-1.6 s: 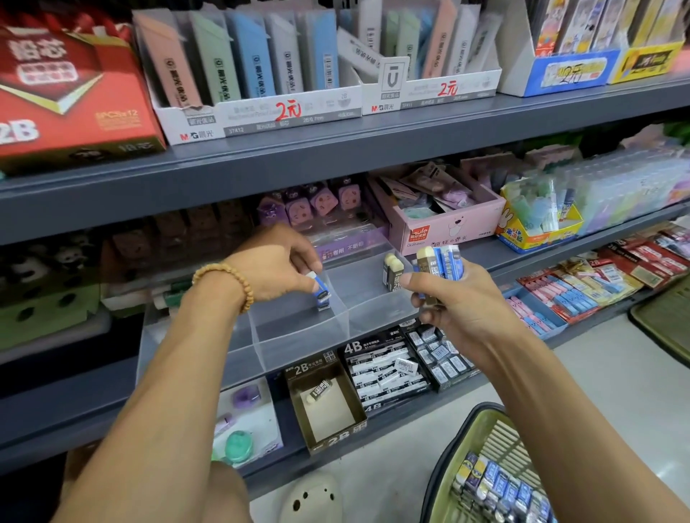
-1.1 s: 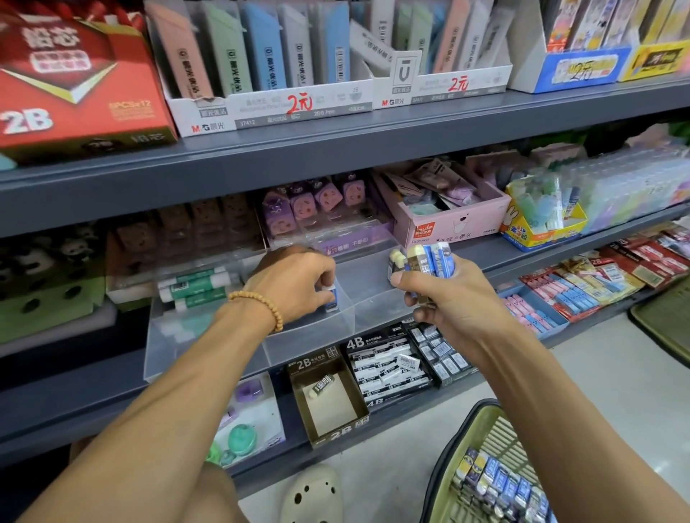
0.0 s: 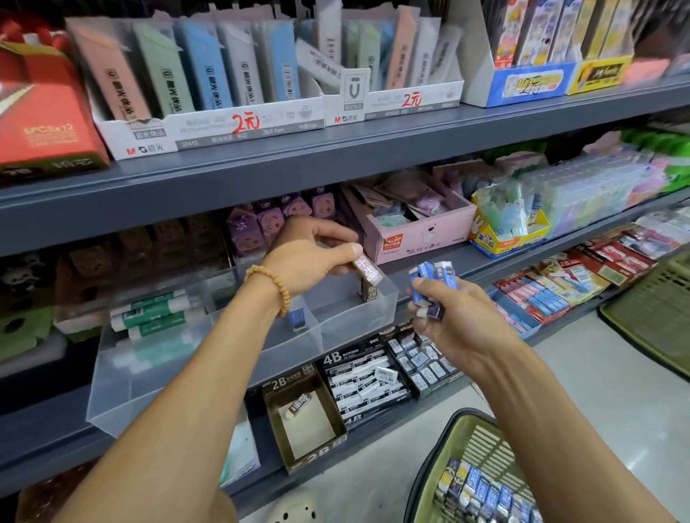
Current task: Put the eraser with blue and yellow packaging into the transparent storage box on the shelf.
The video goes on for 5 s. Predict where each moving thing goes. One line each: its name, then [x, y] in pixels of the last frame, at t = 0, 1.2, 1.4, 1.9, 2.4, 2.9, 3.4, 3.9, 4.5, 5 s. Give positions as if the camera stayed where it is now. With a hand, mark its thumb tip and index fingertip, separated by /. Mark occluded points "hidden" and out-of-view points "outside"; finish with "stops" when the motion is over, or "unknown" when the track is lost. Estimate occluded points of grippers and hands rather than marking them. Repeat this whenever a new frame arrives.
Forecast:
brown 2B eraser: [367, 269] [373, 286] [371, 284] [366, 279] stops
blue and white eraser: hidden [424, 290] [417, 281] [353, 269] [294, 314] [302, 317] [304, 317] hidden hidden hidden
blue and white eraser: hidden hidden hidden hidden [388, 309] [381, 316] [381, 320] [352, 288] [300, 318] [310, 325]
bunch of blue and yellow erasers: [433, 287] [441, 291] [429, 287] [424, 276] [403, 305] [394, 307] [376, 312] [369, 299] [397, 302] [389, 304]
left hand: [358, 252]/[357, 243] [389, 276]/[381, 270] [410, 270]/[405, 274] [342, 259]/[350, 256] [289, 307]/[296, 298] [307, 332]/[300, 313] [308, 329]/[302, 310] [337, 279]/[338, 275] [303, 312]/[300, 308] [307, 327]/[305, 323]
right hand: [407, 282]/[410, 283] [403, 304]/[407, 288] [387, 296]/[394, 280] [399, 257]/[391, 272] [385, 273]/[376, 293] [374, 281]/[360, 297] [364, 302]/[350, 300] [352, 320]/[334, 287] [397, 294]/[373, 288] [383, 295]/[372, 293]

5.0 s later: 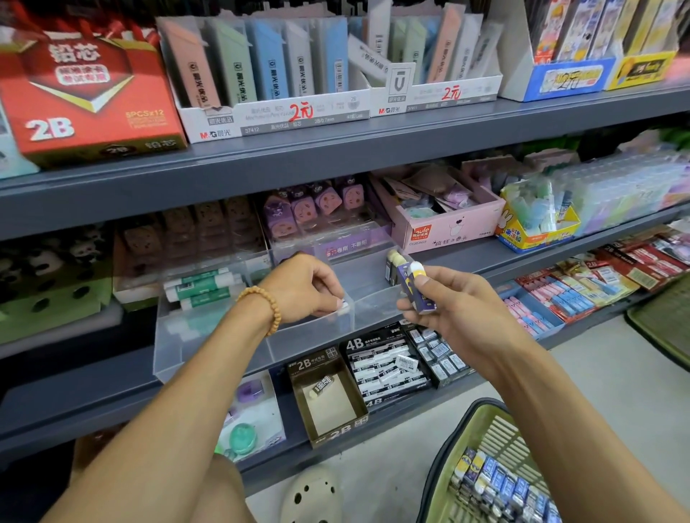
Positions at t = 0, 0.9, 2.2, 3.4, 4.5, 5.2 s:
blue and white eraser: [341, 306] hidden [329, 285] [329, 285] hidden hidden
bunch of blue and yellow erasers: [418, 288] [430, 253] [375, 213] [370, 233] [384, 245] hidden
left hand: [338, 306]/[337, 303] [403, 269]/[403, 251] [377, 213]/[375, 209] [369, 230]/[368, 224] [528, 518]/outside outside
right hand: [413, 279]/[402, 277] [437, 247]/[429, 248] [468, 251]/[461, 248] [476, 301]/[465, 306] outside outside

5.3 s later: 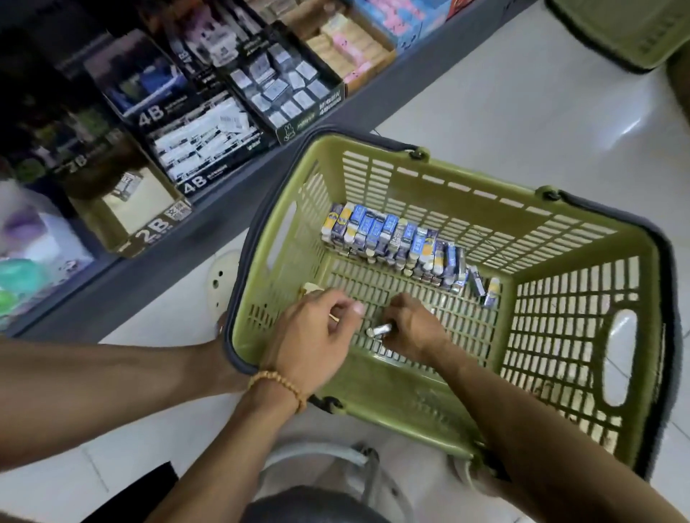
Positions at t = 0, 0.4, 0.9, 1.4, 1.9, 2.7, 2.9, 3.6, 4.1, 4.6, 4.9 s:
small white-tipped eraser: [381, 330] [463, 281] hidden hidden hidden hidden hidden hidden hidden hidden hidden
blue and white eraser: hidden hidden [414, 231] [409, 236] [420, 245] [414, 238] [414, 240] [438, 219] [455, 200] [395, 141] [316, 29]
brown 2B eraser: hidden hidden hidden hidden hidden hidden hidden [448, 232] [465, 228] [467, 170] [393, 65]
blue and yellow eraser: hidden hidden hidden hidden hidden hidden hidden hidden [514, 226] [541, 145] [475, 5]
bunch of blue-sleeved erasers: [470, 280] [470, 280] [470, 280] [472, 263] [475, 266] [479, 271] [483, 270] [509, 272] [586, 219] outside hidden
left hand: [359, 301]/[356, 307] [354, 303]/[354, 313] [418, 254]/[408, 243] [417, 241]/[387, 215] [420, 254]/[403, 220] [409, 248]/[407, 215] [406, 245]/[411, 226] [448, 237]/[436, 227] [462, 219]/[477, 216] [403, 164]/[431, 135] [378, 39]/[372, 44]
right hand: [383, 342]/[379, 332] [455, 290]/[461, 278] [470, 254]/[472, 267] [448, 254]/[482, 270] [448, 258]/[480, 273] [452, 270]/[481, 279] [453, 273]/[472, 278] [476, 272]/[483, 271] [483, 221]/[502, 219] [499, 128]/[514, 93] outside

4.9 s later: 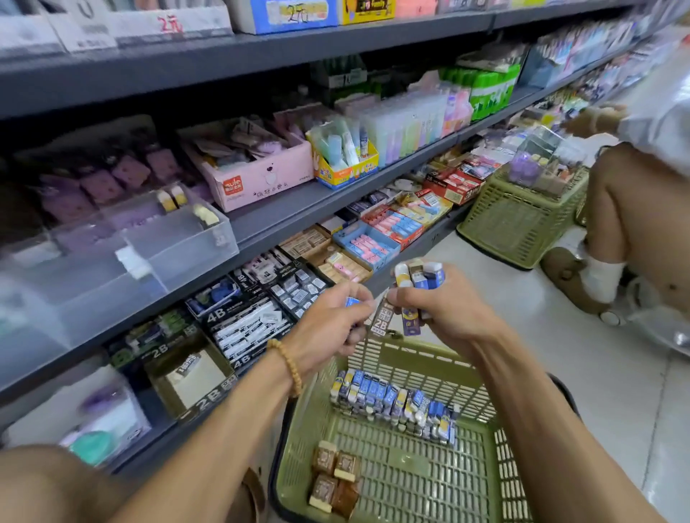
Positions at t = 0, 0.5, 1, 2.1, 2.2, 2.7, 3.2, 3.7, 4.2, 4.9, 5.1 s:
blue and white eraser: [353, 303] [244, 226] [165, 191] [185, 210] [184, 210] [192, 197] [168, 187] [150, 178] [137, 175] [163, 190] [157, 190]
brown 2B eraser: [383, 316] [277, 227] [193, 203] [210, 220] stops
blue and yellow eraser: [408, 300] [314, 237] [297, 229] [272, 226] [268, 223] [231, 186] [197, 181] [190, 184] [163, 185] [181, 199] [180, 199]
blue and yellow eraser: hidden hidden hidden hidden hidden [248, 183] [238, 192] [215, 185] [247, 196] [229, 192] [230, 190]
bunch of blue-sleeved erasers: [427, 278] [337, 216] [319, 212] [297, 214] [294, 212] [259, 173] [259, 186] [236, 177] [271, 188] [264, 185] [265, 180]
left hand: [375, 304]/[373, 307] [287, 225]/[279, 223] [205, 207]/[189, 198] [213, 213]/[201, 213] [211, 212]/[200, 214] [232, 208]/[231, 199] [206, 191]/[191, 175] [195, 180]/[186, 180] [172, 188]/[159, 182] [183, 198]/[174, 192] [180, 199]/[174, 191]
right hand: [384, 298]/[393, 285] [290, 235]/[311, 225] [281, 218]/[296, 223] [257, 215]/[274, 210] [254, 212]/[270, 208] [210, 175]/[229, 169] [219, 202]/[229, 186] [199, 199]/[210, 187] [242, 201]/[243, 193] [226, 196]/[231, 184] [227, 194]/[233, 183]

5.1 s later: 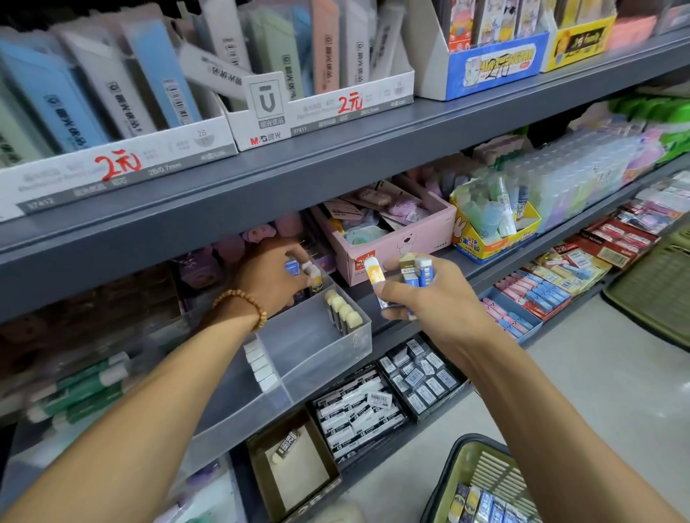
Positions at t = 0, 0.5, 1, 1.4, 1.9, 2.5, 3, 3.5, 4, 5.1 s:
blue and white eraser: [292, 267] [308, 249] [294, 255] [302, 263] [293, 263] [319, 264] [283, 265] [334, 295] [332, 309] [319, 288]
blue and yellow eraser: [377, 281] [349, 276] [313, 274] [317, 277] [317, 279] hidden hidden hidden hidden hidden
brown 2B eraser: [409, 271] [384, 259] [392, 284] [392, 288] [393, 280] [371, 270] [333, 288] [356, 309] [356, 321] hidden
brown 2B eraser: hidden hidden [410, 291] [411, 296] [417, 291] [398, 283] [428, 312] [433, 308] [410, 308] [351, 310]
blue and white eraser: hidden hidden hidden hidden hidden [430, 282] [453, 295] [467, 307] [458, 316] [416, 283]
bunch of blue-sleeved erasers: [424, 274] [400, 264] [432, 277] [433, 282] [440, 275] [422, 293] [443, 321] [456, 333] [449, 337] hidden
left hand: [312, 277]/[308, 270] [345, 261]/[346, 257] [321, 274]/[311, 267] [323, 275]/[316, 269] [318, 275]/[314, 267] [360, 257]/[358, 269] [326, 271]/[318, 267] [369, 316]/[356, 313] [362, 320]/[355, 319] [366, 296]/[356, 283]
right hand: [374, 288]/[381, 271] [355, 286]/[358, 278] [387, 272]/[383, 277] [387, 277]/[387, 284] [391, 272]/[392, 274] [372, 288]/[384, 303] [415, 269]/[400, 288] [423, 291]/[417, 310] [415, 317]/[405, 308] [372, 278]/[367, 290]

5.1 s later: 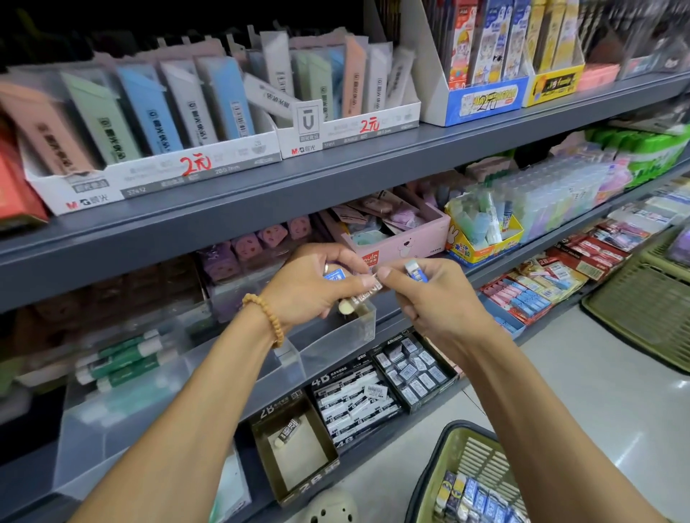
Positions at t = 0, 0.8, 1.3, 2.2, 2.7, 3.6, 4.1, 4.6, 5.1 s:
blue and white eraser: [335, 275] [307, 277] [318, 288] [257, 286] [241, 334] [292, 351] [280, 342] [268, 333] [268, 333]
brown 2B eraser: [360, 297] [332, 297] stops
blue and white eraser: [416, 274] [400, 294] [399, 299] [378, 299] [361, 323] [358, 333] [336, 343] [237, 340] [261, 334]
bunch of blue-sleeved erasers: hidden [412, 315] [418, 323] [409, 328] [393, 353] [389, 360] [371, 366] [368, 362] hidden
left hand: [374, 283]/[367, 272] [334, 292]/[322, 287] [338, 312]/[334, 283] [283, 284]/[287, 281] [248, 308]/[244, 319] [289, 341]/[295, 346] [301, 322]/[302, 328] [238, 344]/[228, 332] [256, 337]/[266, 326]
right hand: [380, 269]/[374, 279] [394, 298]/[390, 292] [394, 301]/[391, 299] [378, 306]/[371, 299] [360, 329]/[351, 319] [356, 340]/[350, 332] [334, 349]/[333, 340] [355, 354]/[344, 332] [356, 356]/[358, 346]

